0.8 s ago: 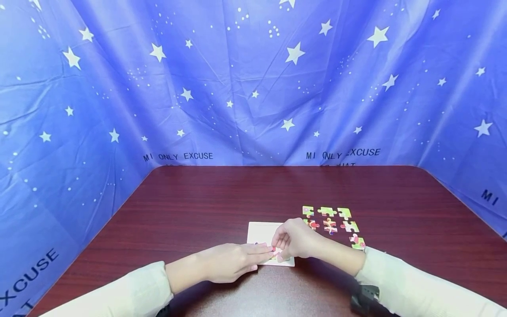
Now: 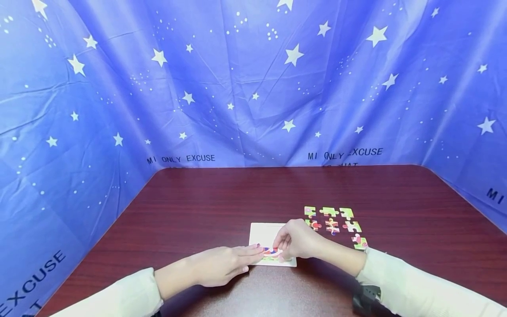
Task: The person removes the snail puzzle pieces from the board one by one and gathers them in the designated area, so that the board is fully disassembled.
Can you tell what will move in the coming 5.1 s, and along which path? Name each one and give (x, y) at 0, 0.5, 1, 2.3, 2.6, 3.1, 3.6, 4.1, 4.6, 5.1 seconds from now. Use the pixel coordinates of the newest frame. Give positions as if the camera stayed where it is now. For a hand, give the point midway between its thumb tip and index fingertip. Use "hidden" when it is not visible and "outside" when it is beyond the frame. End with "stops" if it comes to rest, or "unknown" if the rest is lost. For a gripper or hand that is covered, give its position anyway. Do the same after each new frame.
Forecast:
pink and purple snail puzzle edge piece: (272, 254) (270, 254) (271, 253) (298, 246) (316, 242) (334, 238) (336, 239) (336, 240) (337, 242) hidden
right hand: (282, 256) (278, 254) (277, 253) (304, 244) (322, 240) (341, 236) (343, 238) (344, 240) (345, 240) (308, 246)

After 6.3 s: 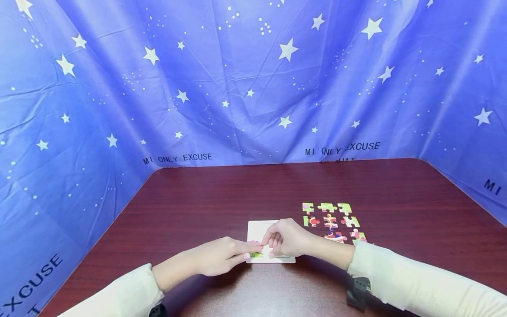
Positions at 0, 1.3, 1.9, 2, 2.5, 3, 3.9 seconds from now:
green snail puzzle corner piece: (257, 253) (256, 251) (256, 251) (257, 251) (269, 247) (292, 236) (312, 237)
left hand: (260, 253) (251, 244) stops
right hand: (272, 253) (264, 251) (261, 251) (262, 250) (275, 243) (297, 233) (318, 235)

